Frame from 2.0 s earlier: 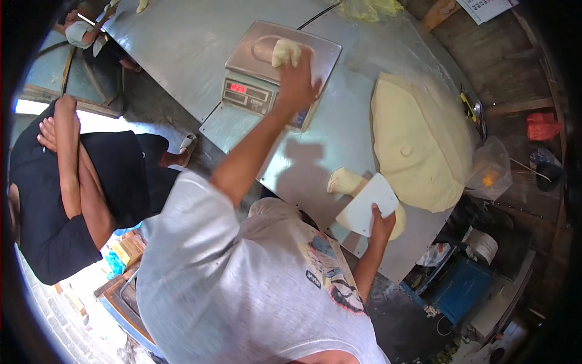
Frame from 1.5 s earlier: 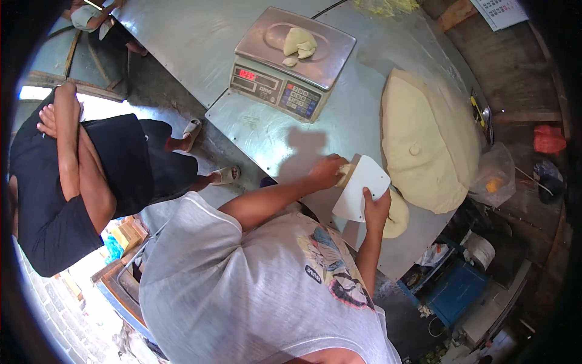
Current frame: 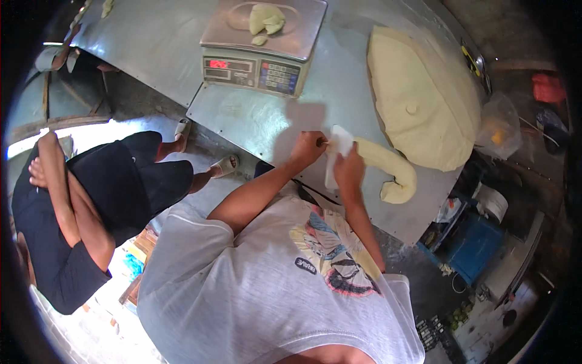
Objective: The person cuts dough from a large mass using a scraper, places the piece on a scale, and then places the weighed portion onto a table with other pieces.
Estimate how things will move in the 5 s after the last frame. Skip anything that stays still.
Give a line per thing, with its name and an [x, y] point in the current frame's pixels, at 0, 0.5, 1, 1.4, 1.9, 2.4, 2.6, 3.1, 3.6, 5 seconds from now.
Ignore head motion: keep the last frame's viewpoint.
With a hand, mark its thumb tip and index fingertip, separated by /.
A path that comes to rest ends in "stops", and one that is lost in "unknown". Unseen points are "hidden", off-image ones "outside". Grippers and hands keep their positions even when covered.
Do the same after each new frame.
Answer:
white plastic dough scraper: [338, 153] [357, 159] [372, 158] [367, 154] [370, 150] [387, 159] [400, 183] [352, 141] [368, 166] [368, 165]
long strip of dough: [387, 164] [354, 147] [354, 147] [354, 147] [354, 147] [354, 147] [379, 159] [390, 164] [402, 171] [401, 175]
dough portion: hidden hidden hidden hidden hidden hidden hidden hidden [271, 12] [263, 27]
left hand: [324, 144]/[322, 141] [288, 81]/[290, 80] [242, 43]/[217, 22] [278, 22]/[274, 5] unknown
right hand: [342, 152]/[354, 144] [360, 157]/[371, 147] [380, 158]/[390, 149] [375, 153]/[384, 143] [378, 148]/[386, 139] [396, 161]/[401, 153] [407, 180]/[412, 171] [353, 155]/[362, 144] [375, 167]/[386, 159] [370, 166]/[385, 157]

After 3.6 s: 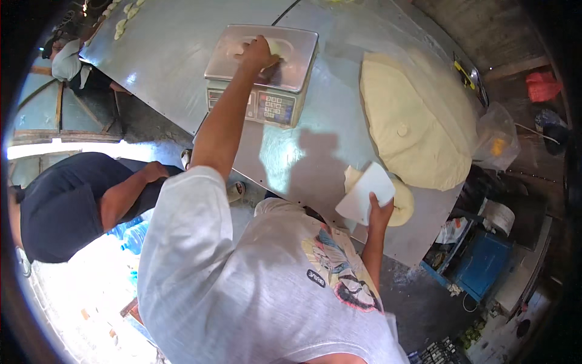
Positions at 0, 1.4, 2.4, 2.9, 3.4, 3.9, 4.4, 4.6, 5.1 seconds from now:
white plastic dough scraper: [366, 193] [366, 193] [375, 207] [378, 202] [379, 208] [369, 195] [390, 203] [407, 222] [361, 176]
long strip of dough: [399, 197] [396, 201] [357, 214] [357, 214] [357, 214] [357, 214] [357, 214] [397, 199] [398, 200]
dough portion: [270, 48] [261, 66] [261, 66] [261, 66] [268, 58] hidden hidden hidden hidden
left hand: [284, 62]/[266, 40] [343, 184]/[346, 177] [342, 114]/[337, 101] [256, 47]/[246, 34] [288, 68]/[277, 42] unknown
right hand: [372, 194]/[384, 186] [367, 193]/[383, 184] [382, 206]/[392, 196] [385, 201]/[394, 191] [386, 207]/[396, 198] [376, 195]/[386, 185] [401, 206]/[407, 199] [415, 226]/[418, 221] [361, 190]/[370, 182]

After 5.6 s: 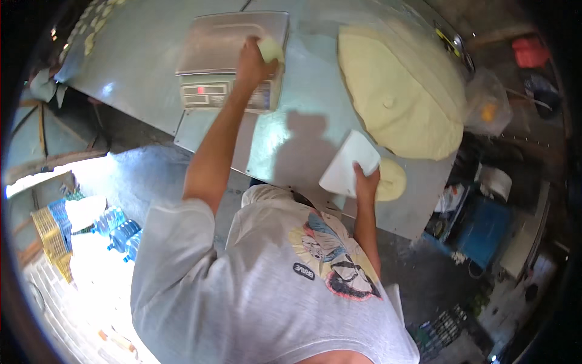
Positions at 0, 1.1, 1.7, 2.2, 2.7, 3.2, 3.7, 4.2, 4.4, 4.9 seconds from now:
white plastic dough scraper: [349, 165] [359, 178] [357, 167] [352, 170] [374, 181] [341, 161] [362, 174] [361, 151] [360, 149] [403, 208]
long strip of dough: [389, 177] [389, 177] [391, 179] [392, 180] [360, 167] [389, 187] [389, 187] [389, 187] [389, 187] [385, 176]
dough portion: [269, 50] hidden [239, 40] [239, 40] [239, 40] [239, 40] [254, 29] hidden hidden hidden
left hand: [281, 64]/[264, 45] [243, 13]/[220, 6] [339, 164]/[336, 155] [255, 27]/[235, 18] [353, 163]/[353, 158] [312, 129]/[306, 124] [262, 35]/[247, 19] unknown
right hand: [355, 162]/[366, 152] [363, 176]/[370, 164] [357, 166]/[370, 156] [358, 169]/[366, 157] [382, 180]/[393, 169] [346, 156]/[353, 146] [370, 170]/[379, 160] [370, 149]/[376, 138] [370, 144]/[375, 137] [411, 206]/[413, 201]

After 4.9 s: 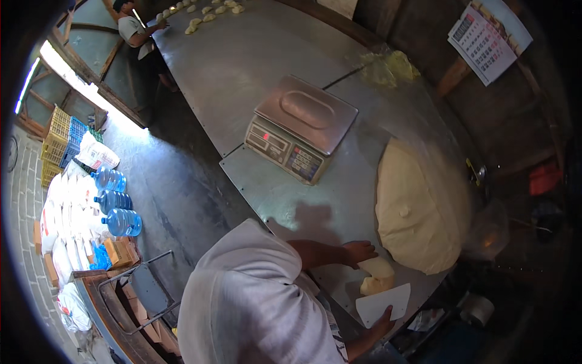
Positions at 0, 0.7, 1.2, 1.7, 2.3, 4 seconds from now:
white plastic dough scraper: [383, 305] [351, 236] [354, 271] [351, 239] [361, 270] [357, 257]
long strip of dough: [378, 272] [368, 263] [354, 249] [369, 271] [355, 249] [347, 247]
left hand: [358, 268]/[376, 252] [329, 244]/[341, 232] [330, 137]/[330, 119] [343, 236]/[342, 229] [337, 166]/[337, 148] [338, 243]/[340, 239]
right hand: [391, 303]/[395, 301] [344, 247]/[358, 241] [360, 270]/[373, 266] [356, 237]/[368, 233] [368, 272]/[378, 266] [358, 257]/[371, 251]

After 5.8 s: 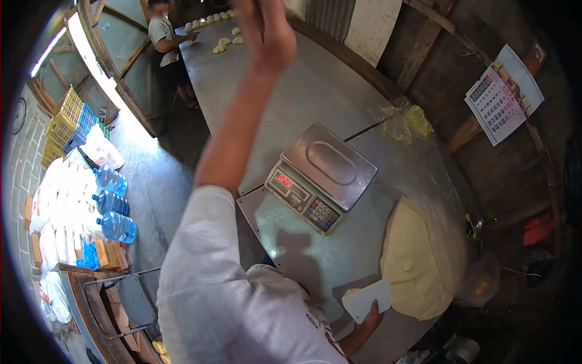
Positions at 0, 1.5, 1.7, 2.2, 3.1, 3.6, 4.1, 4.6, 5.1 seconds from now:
white plastic dough scraper: [366, 301] [351, 284] [360, 286] [341, 270] [348, 308] [356, 307] [348, 293] [343, 288] [354, 302]
long strip of dough: [351, 293] [377, 304] [369, 298] [369, 298] [369, 298] [369, 298] [367, 310] [351, 296] [351, 296]
dough portion: hidden hidden [351, 258] [334, 267] [332, 171] stops
left hand: outside [330, 292]/[341, 279] [341, 267]/[350, 248] [321, 272]/[335, 262] [330, 285]/[336, 279] [338, 198]/[343, 189] [329, 281]/[333, 276] [349, 214]/[349, 198] [328, 282]/[338, 277]
right hand: [375, 301]/[380, 295] [348, 289]/[358, 287] [365, 283]/[375, 280] [337, 275]/[347, 269] [354, 309]/[361, 305] [362, 307]/[369, 301] [349, 294]/[362, 290] [350, 287]/[360, 283] [358, 301]/[369, 298]

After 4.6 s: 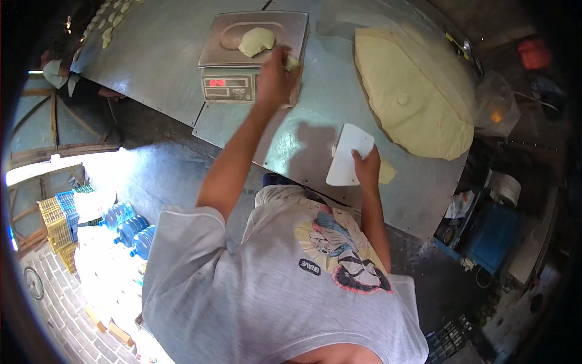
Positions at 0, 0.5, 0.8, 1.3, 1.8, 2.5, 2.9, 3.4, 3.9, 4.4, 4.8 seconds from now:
white plastic dough scraper: [348, 155] [367, 166] [338, 147] [376, 170] [386, 184] [392, 175] [366, 165] [352, 134] [399, 171] [408, 197] [343, 140]
long strip of dough: [384, 170] [384, 170] [384, 170] [384, 170] [384, 170] [384, 170] [384, 170] [384, 170] [384, 170] [372, 157] [350, 149]
dough portion: [256, 41] [256, 41] [256, 41] [256, 41] [256, 41] [256, 41] [244, 26] hidden hidden hidden hidden
left hand: [302, 71]/[290, 55] [330, 156]/[337, 145] [328, 153]/[327, 146] [282, 52]/[268, 43] [333, 155]/[336, 148] [319, 96]/[314, 73] [254, 24]/[247, 18] unknown
right hand: [355, 151]/[365, 141] [370, 163]/[381, 155] [342, 146]/[352, 138] [384, 165]/[390, 156] [395, 182]/[402, 174] [402, 172]/[407, 163] [377, 162]/[379, 151] [365, 131]/[370, 120] [410, 173]/[409, 165] [416, 200]/[419, 195] [343, 156]/[352, 142]

